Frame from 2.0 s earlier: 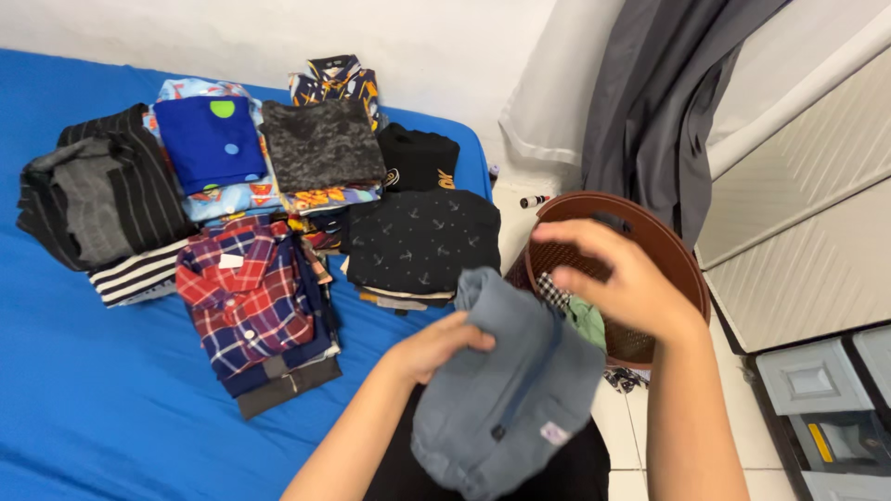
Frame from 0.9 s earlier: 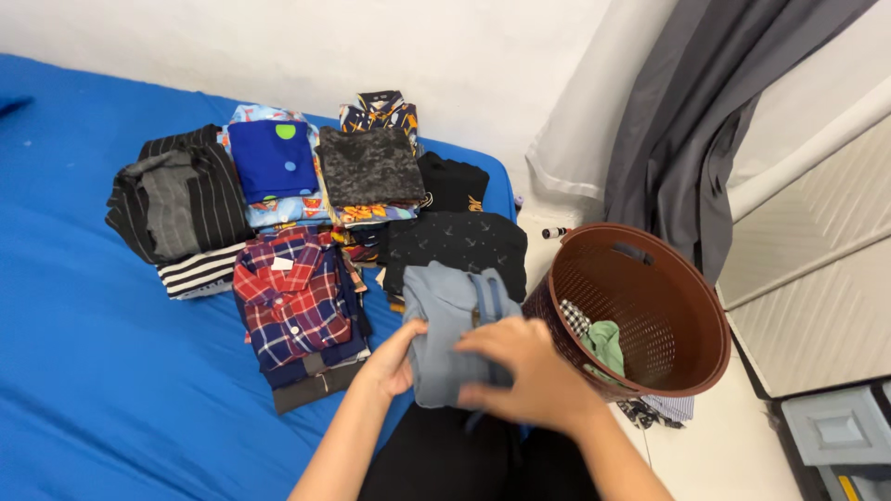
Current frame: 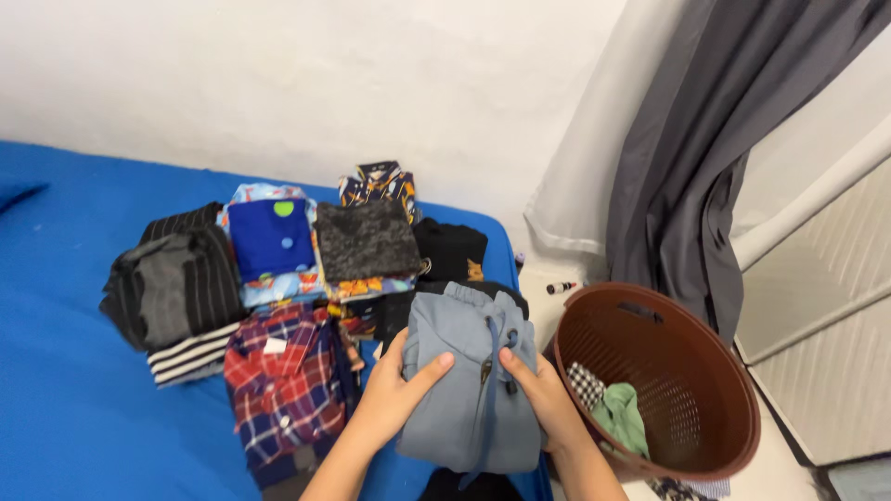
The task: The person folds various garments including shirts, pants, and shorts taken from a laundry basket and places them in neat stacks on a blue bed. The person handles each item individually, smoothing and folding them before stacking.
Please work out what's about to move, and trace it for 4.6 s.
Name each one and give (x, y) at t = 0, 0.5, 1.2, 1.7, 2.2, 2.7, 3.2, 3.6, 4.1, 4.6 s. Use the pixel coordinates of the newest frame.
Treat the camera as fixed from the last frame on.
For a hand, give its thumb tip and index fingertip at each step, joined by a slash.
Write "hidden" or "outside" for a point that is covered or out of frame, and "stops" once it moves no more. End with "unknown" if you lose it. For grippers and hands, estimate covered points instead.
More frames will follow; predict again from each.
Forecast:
blue-gray zip hoodie: (471, 379) (488, 238) (460, 261) (457, 249) (455, 241) stops
black-and-white checkered shirt: (585, 385) (585, 385) (585, 385) (585, 385) (585, 385) (585, 385) (592, 382) (622, 374) (646, 355) (561, 362)
brown plastic laundry basket: (651, 383) (651, 383) (651, 383) (651, 383) (651, 383) (652, 419) (652, 420) (667, 430) (662, 323) (662, 323)
left hand: (441, 359)/(424, 329) (461, 199)/(462, 203) (437, 259)/(424, 230) (458, 241)/(459, 199) (606, 332)/(605, 282) (592, 350)/(600, 313) (583, 352)/(592, 308) (601, 342)/(605, 308) (629, 377)/(616, 346) (535, 329)/(539, 335)
right hand: (508, 352)/(490, 346) (520, 216)/(512, 212) (476, 244)/(477, 244) (513, 229)/(511, 232) (631, 321)/(627, 319) (554, 404)/(561, 375) (581, 409)/(604, 393) (646, 373)/(642, 375) (689, 357)/(663, 351) (609, 365)/(592, 361)

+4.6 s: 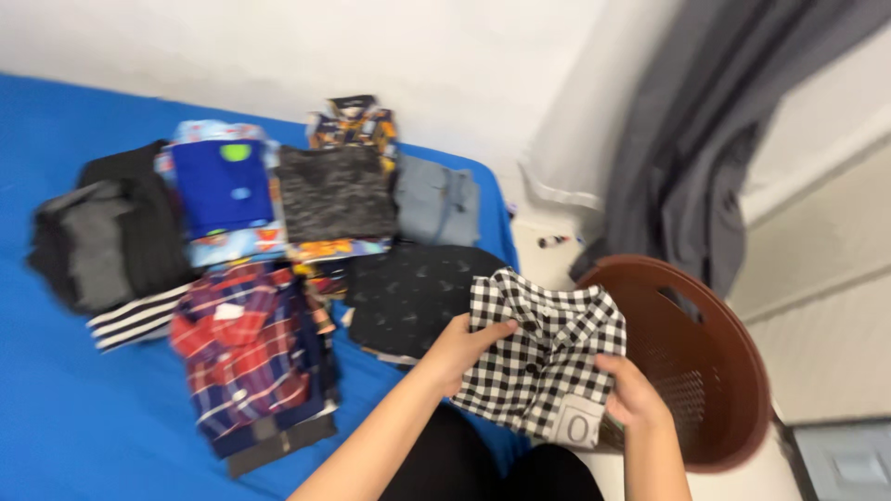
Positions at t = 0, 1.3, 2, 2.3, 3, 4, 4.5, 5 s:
black-and-white checkered shirt: (540, 358) (418, 251) (347, 84) (357, 127) stops
light green buttoned shirt: (598, 384) (598, 384) (598, 384) (598, 384) (598, 384) (626, 397) (612, 405) (665, 354)
brown plastic laundry basket: (668, 365) (668, 365) (668, 365) (668, 365) (668, 365) (676, 403) (685, 409) (671, 401)
left hand: (513, 323)/(518, 327) (344, 241)/(360, 222) (312, 96)/(276, 79) (323, 136)/(314, 129) (563, 241)/(567, 220) (626, 342)/(641, 319) (624, 349)/(636, 333) (614, 320)/(632, 305)
right hand: (594, 353)/(576, 345) (469, 256)/(462, 262) (388, 107)/(406, 84) (396, 150)/(395, 147) (602, 278)/(590, 281) (578, 434)/(606, 384) (613, 409)/(622, 407) (689, 349)/(669, 332)

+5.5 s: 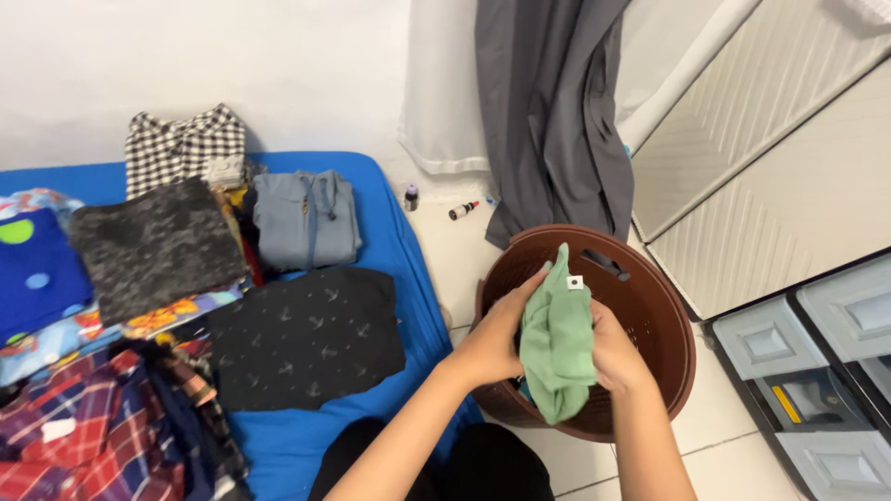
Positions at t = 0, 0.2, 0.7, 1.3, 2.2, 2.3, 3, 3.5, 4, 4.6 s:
light green buttoned shirt: (558, 338) (516, 383) (396, 460) outside outside outside outside outside outside outside
left hand: (547, 362)/(540, 270) (475, 388)/(472, 323) (303, 462)/(310, 450) outside outside outside outside (337, 457)/(349, 424) (296, 489)/(298, 474) outside
right hand: (556, 319)/(546, 303) (525, 378)/(518, 318) (541, 402)/(550, 369) outside outside/(505, 473) outside/(507, 469) outside (435, 430)/(397, 397) (448, 437)/(449, 407) outside/(466, 467)

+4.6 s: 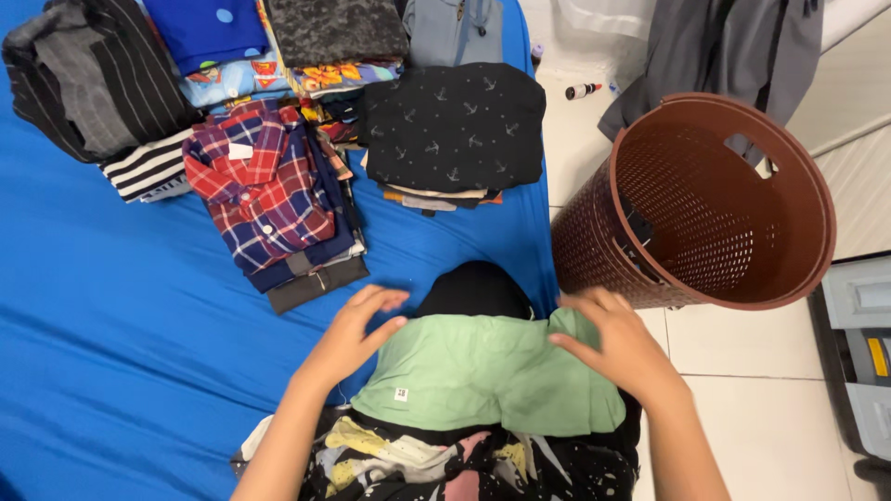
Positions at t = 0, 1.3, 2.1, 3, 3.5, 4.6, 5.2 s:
light green buttoned shirt: (487, 373) (416, 370) (443, 350) (373, 301) (264, 195) (254, 190) (254, 190)
black pinstriped Surfside shirt bundled with a gray shirt: (636, 224) (636, 224) (636, 224) (636, 224) (636, 224) (636, 224) (598, 251)
brown plastic laundry basket: (703, 206) (703, 206) (703, 206) (703, 206) (703, 206) (734, 203) (732, 227)
left hand: (401, 324)/(403, 300) (344, 312)/(398, 322) (360, 294)/(383, 283) (335, 304)/(331, 269) (230, 207)/(220, 211) (647, 185)/(618, 138) (601, 226)/(600, 174)
right hand: (553, 344)/(565, 310) (412, 355)/(410, 334) (460, 318)/(444, 314) (406, 310)/(396, 260) (306, 183)/(307, 139) (699, 181)/(691, 172) (587, 262)/(598, 229)

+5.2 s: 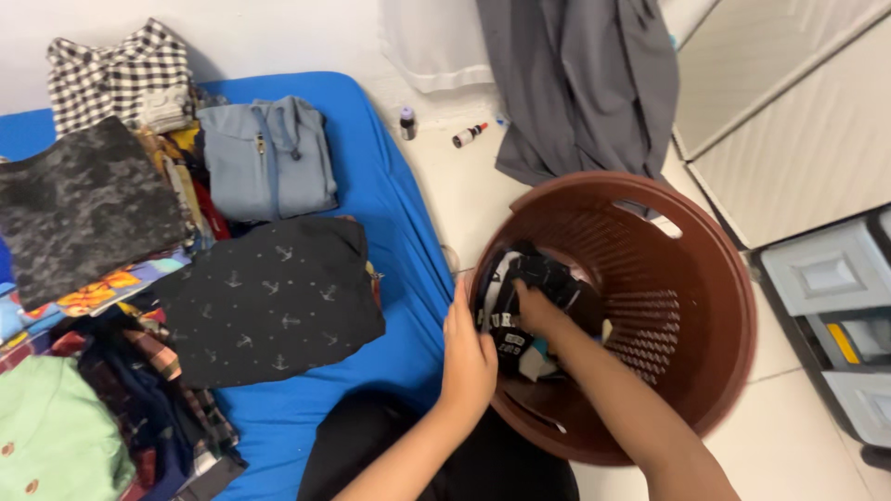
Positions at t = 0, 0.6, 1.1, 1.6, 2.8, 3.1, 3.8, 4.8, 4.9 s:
black pinstriped Surfside shirt bundled with a gray shirt: (522, 303) (528, 294) (530, 284) (531, 277) outside outside outside outside outside
brown plastic laundry basket: (613, 317) (615, 322) (614, 314) (603, 320) (564, 319) stops
left hand: (479, 337)/(455, 281) (477, 349)/(455, 294) (480, 361)/(454, 305) (477, 361)/(448, 307) (318, 422)/(349, 408) (228, 477)/(256, 455) outside outside outside
right hand: (511, 323)/(513, 281) (495, 339)/(494, 307) (508, 315)/(498, 301) (523, 305)/(523, 278) outside outside outside/(268, 462) outside outside

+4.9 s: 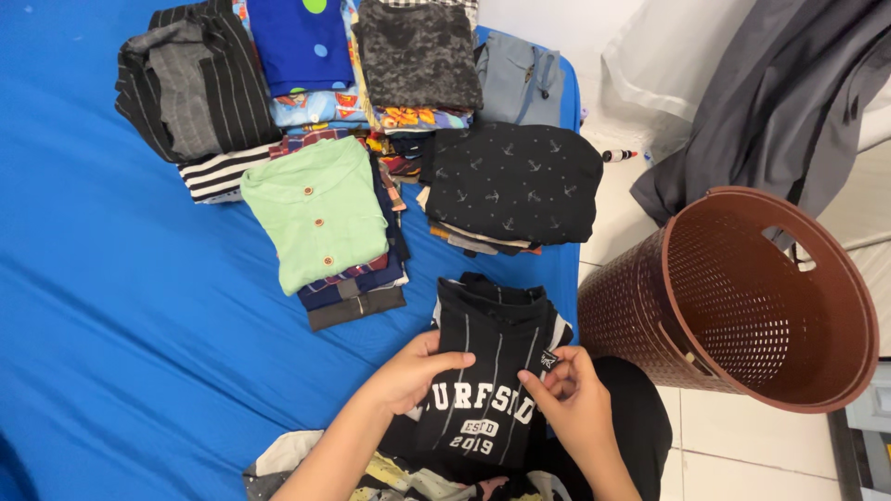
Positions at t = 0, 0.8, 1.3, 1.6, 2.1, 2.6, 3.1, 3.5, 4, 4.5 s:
black pinstriped Surfside shirt bundled with a gray shirt: (490, 376) (526, 347) (498, 364) (511, 362) (503, 356) (514, 336) (517, 238) (506, 51) outside outside
left hand: (471, 356)/(481, 338) (460, 296)/(464, 304) (427, 340)/(448, 355) (443, 326)/(465, 331) (474, 352)/(483, 327) (493, 348)/(495, 296) (481, 228)/(486, 197) (461, 37)/(467, 31) outside outside
right hand: (524, 374)/(552, 357) (567, 327)/(558, 302) (526, 365)/(554, 329) (544, 362)/(577, 326) (565, 372)/(553, 365) (542, 343)/(537, 320) (555, 253)/(546, 227) (538, 64)/(531, 55) outside (464, 27)/(460, 22)

